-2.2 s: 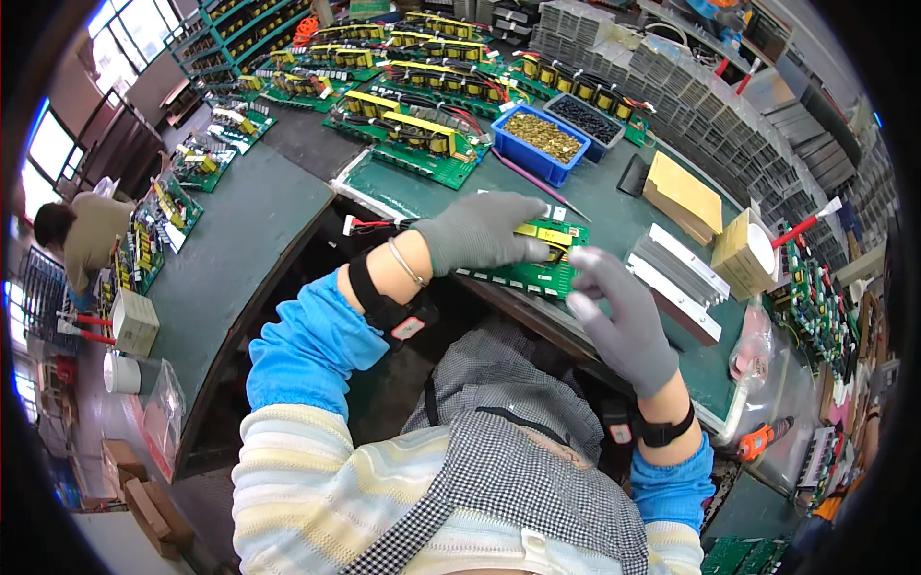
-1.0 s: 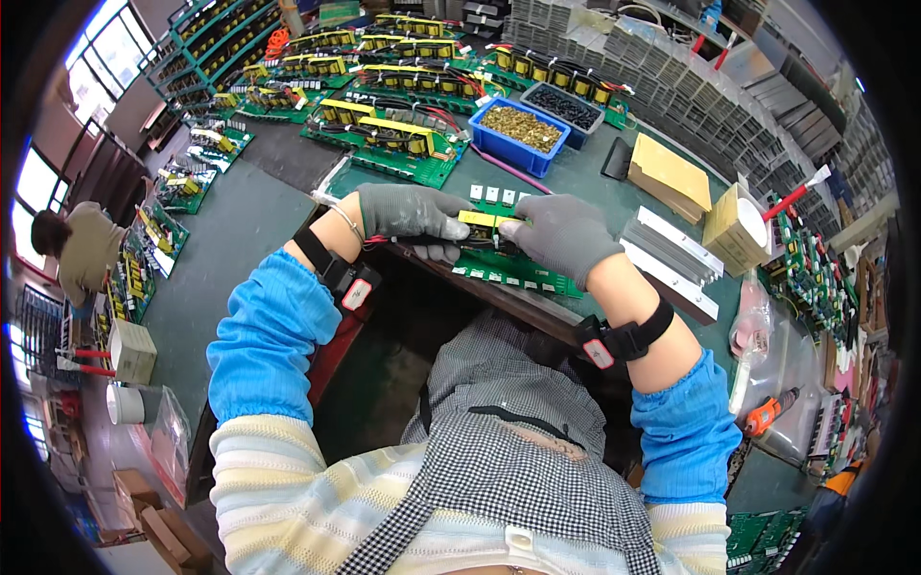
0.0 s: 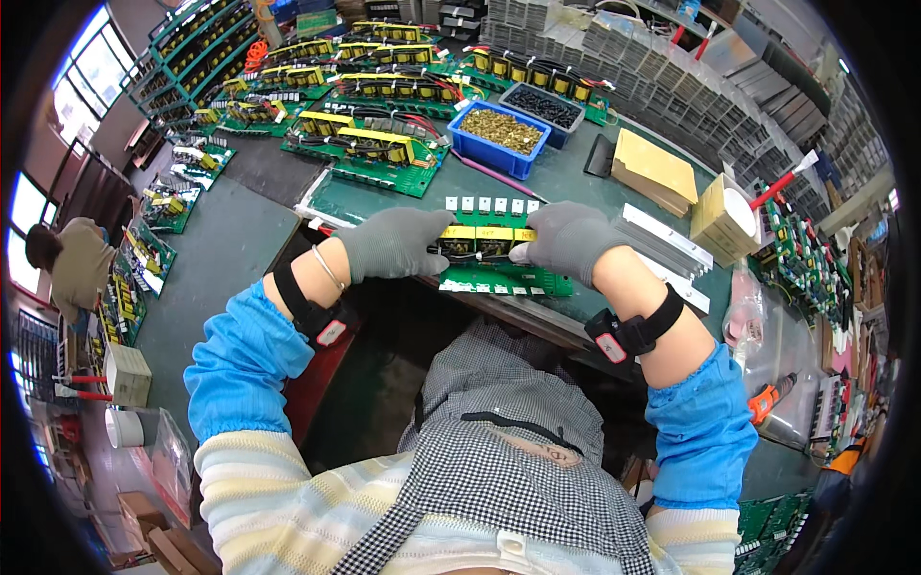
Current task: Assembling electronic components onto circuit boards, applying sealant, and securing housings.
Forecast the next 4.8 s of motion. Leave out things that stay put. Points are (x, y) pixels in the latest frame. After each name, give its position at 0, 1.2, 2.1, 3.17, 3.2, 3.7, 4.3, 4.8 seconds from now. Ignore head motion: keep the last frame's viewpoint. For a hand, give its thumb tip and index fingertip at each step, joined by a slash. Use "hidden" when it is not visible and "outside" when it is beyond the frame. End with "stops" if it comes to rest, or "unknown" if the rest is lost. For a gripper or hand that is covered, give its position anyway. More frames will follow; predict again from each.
green circuit board with yellow transformers: (497, 249) (482, 245) (481, 244) (517, 238) (518, 237) (501, 238) (522, 296) (686, 292)
left hand: (441, 270)/(449, 226) (465, 264)/(451, 231) (473, 266)/(442, 232) (515, 258)/(489, 232) (512, 259)/(489, 230) (470, 260)/(459, 223) (467, 306)/(475, 253) (606, 243)/(624, 223)
right hand: (515, 256)/(542, 241) (483, 260)/(504, 235) (498, 260)/(518, 238) (532, 250)/(549, 227) (532, 250)/(549, 226) (544, 247)/(555, 221) (645, 286)/(627, 244) (739, 364)/(770, 308)

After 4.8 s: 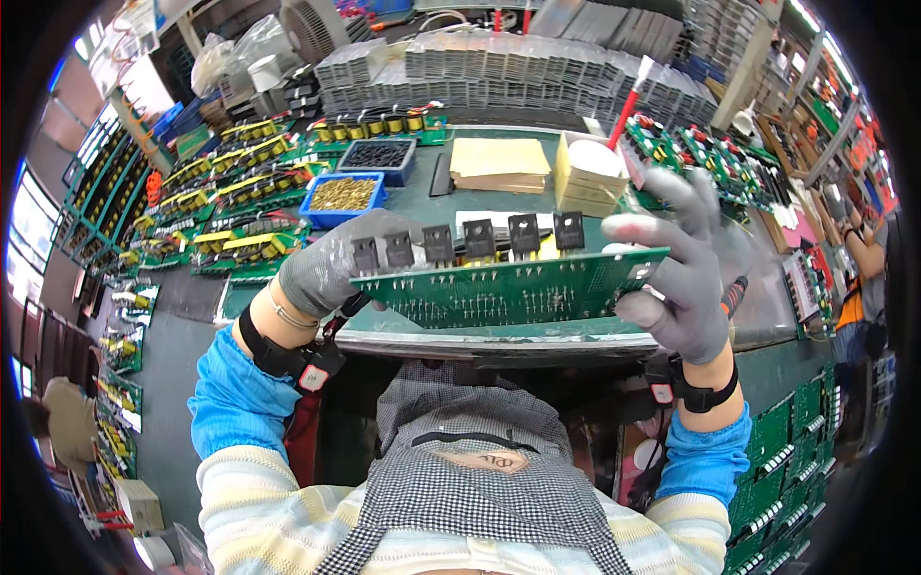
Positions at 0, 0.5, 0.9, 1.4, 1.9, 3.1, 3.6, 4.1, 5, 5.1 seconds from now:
green circuit board with yellow transformers: (504, 273) (556, 206) (546, 233) (540, 250) (538, 253) (535, 261) (534, 260) (536, 263) (540, 251) (539, 251)
left hand: (407, 266)/(428, 238) (458, 167)/(482, 209) (475, 210)/(470, 242) (466, 214)/(437, 229) (432, 302)/(438, 249) (454, 297)/(479, 251) (454, 302)/(481, 251) (452, 304)/(480, 254) (450, 306)/(478, 241) (450, 305)/(478, 241)
right hand: (603, 314)/(623, 240) (642, 197)/(618, 200) (606, 215)/(601, 226) (599, 236)/(591, 253) (601, 255)/(585, 253) (604, 261)/(591, 254) (603, 257)/(588, 250) (603, 259)/(590, 253) (604, 238)/(595, 249) (605, 239)/(594, 249)

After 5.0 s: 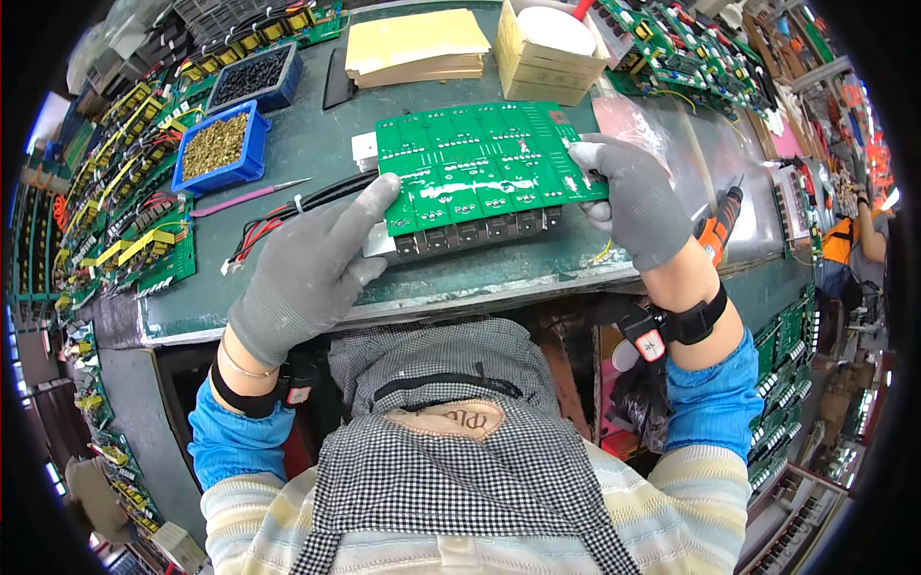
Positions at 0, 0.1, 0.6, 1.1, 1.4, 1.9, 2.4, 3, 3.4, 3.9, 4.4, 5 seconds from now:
orange and black electric screwdriver: (719, 226) (719, 226) (719, 226) (719, 226) (719, 226) (719, 226) (719, 226) (710, 238) (692, 242) (692, 234) (799, 274) (745, 397)
left hand: (372, 268)/(391, 176) (372, 267)/(391, 177) (368, 263)/(385, 184) (372, 262)/(393, 196) (370, 262)/(396, 199) (367, 263)/(393, 203) (369, 268)/(392, 205) (231, 150)/(232, 129) (227, 144)/(221, 138) (201, 125)/(207, 113) (185, 153)/(199, 136) (439, 356)/(432, 335)
right hand: (580, 145)/(566, 158) (580, 145)/(564, 157) (574, 154)/(564, 166) (574, 161)/(562, 170) (574, 162)/(559, 169) (575, 167)/(553, 158) (571, 167)/(550, 161) (729, 237)/(729, 209) (697, 234)/(695, 209) (706, 223)/(701, 206) (781, 266)/(786, 249) (806, 468)/(839, 233)

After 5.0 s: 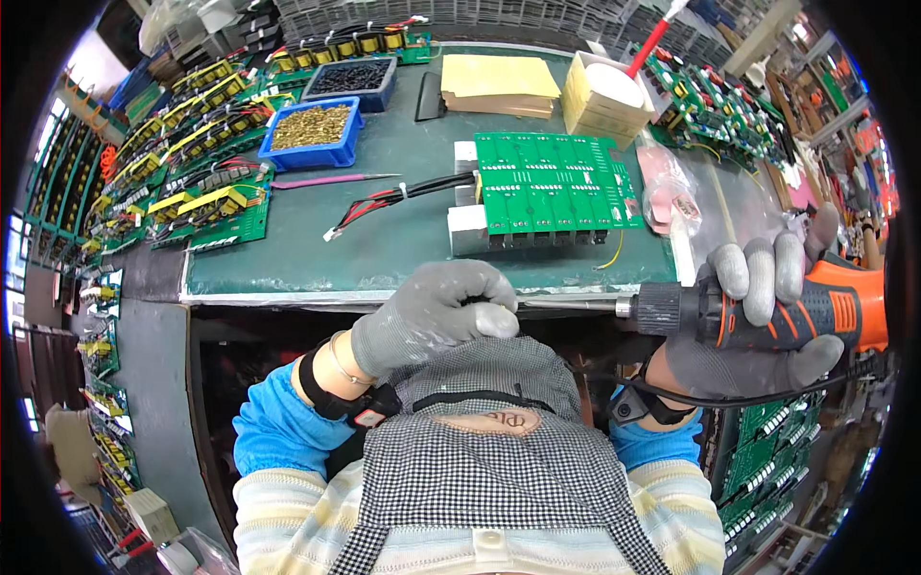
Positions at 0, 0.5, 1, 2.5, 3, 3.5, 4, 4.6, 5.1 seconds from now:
orange and black electric screwdriver: (770, 310) (760, 289) (771, 255) (731, 41) (798, 191) (801, 210) (816, 234) (796, 216) (795, 222)
handful of brass screws: hidden (511, 294) hidden hidden (540, 225) (536, 231) (555, 229) (548, 245) (554, 238)
left hand: (515, 325)/(506, 312) (524, 315)/(514, 298) (539, 282)/(538, 243) (531, 240)/(529, 202) (577, 289)/(576, 197) (576, 275)/(582, 210) (565, 246)/(556, 234) (565, 261)/(555, 243) (558, 257)/(553, 240)
right hand: (831, 366)/(813, 198) (829, 357)/(804, 179) (836, 292)/(799, 172) (738, 84)/(677, 60) (872, 248)/(806, 90) (868, 273)/(814, 112) (877, 283)/(833, 142) (854, 247)/(813, 142) (854, 258)/(819, 154)

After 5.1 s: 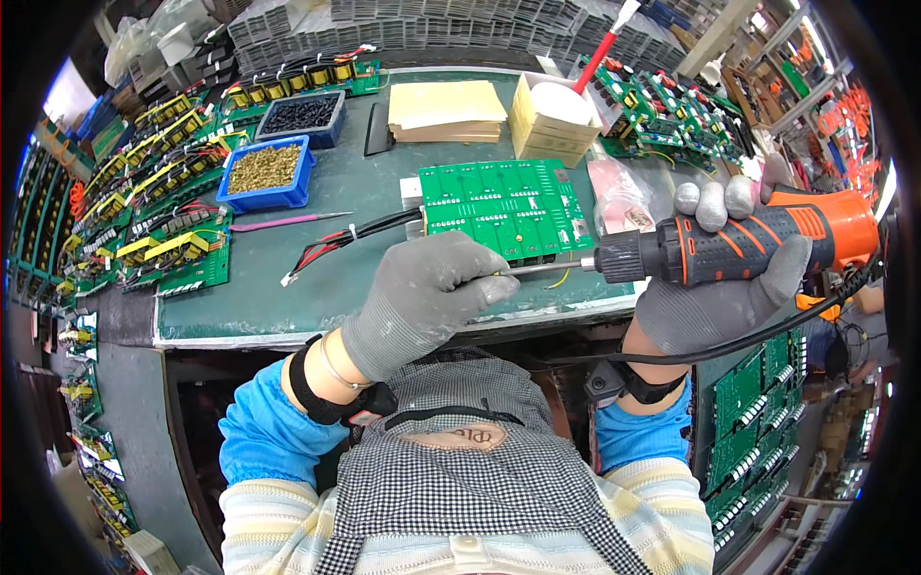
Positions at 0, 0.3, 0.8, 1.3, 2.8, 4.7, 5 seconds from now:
orange and black electric screwdriver: (741, 241) (730, 228) (682, 162) (579, 60) (740, 253) (629, 207) (635, 206)
left hand: (503, 290)/(497, 273) (492, 290)/(488, 252) (431, 286)/(439, 228) (416, 283)/(443, 248) (493, 291)/(499, 269) (428, 253)/(426, 179) (431, 252)/(431, 178)
right hand: (813, 267)/(772, 161) (799, 243)/(756, 154) (705, 160)/(641, 110) (512, 79)/(510, 74) (821, 293)/(770, 136) (675, 181)/(620, 172) (679, 179)/(623, 169)

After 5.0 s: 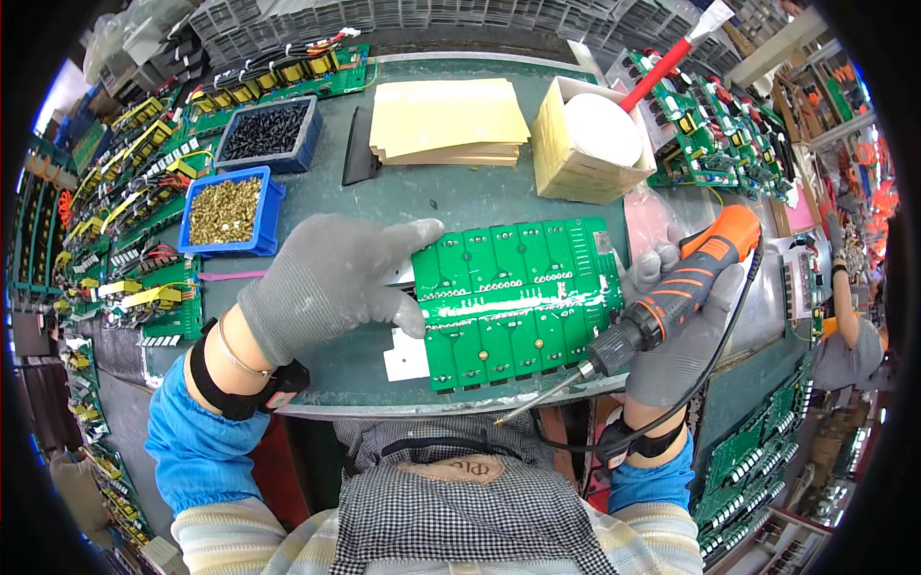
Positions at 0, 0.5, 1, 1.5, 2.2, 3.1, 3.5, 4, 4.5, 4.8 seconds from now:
orange and black electric screwdriver: (679, 290) (683, 286) (705, 289) (801, 241) (682, 95) (795, 381) (800, 410) (800, 423) (800, 389) (799, 395)
handful of brass screws: hidden hidden hidden hidden hidden (449, 331) (468, 319) hidden hidden hidden
left hand: (421, 340)/(425, 229) (428, 340)/(430, 231) (424, 338)/(428, 224) (444, 312)/(433, 214) (441, 306)/(436, 216) (487, 403)/(505, 267) (474, 347)/(483, 321) (485, 345)/(487, 320) (489, 345)/(499, 319) (443, 329)/(462, 293)
right hand: (740, 271)/(674, 234) (743, 276)/(683, 236) (769, 285)/(706, 235) (846, 282)/(801, 146) (657, 44)/(613, 35) (859, 431)/(838, 154) unknown

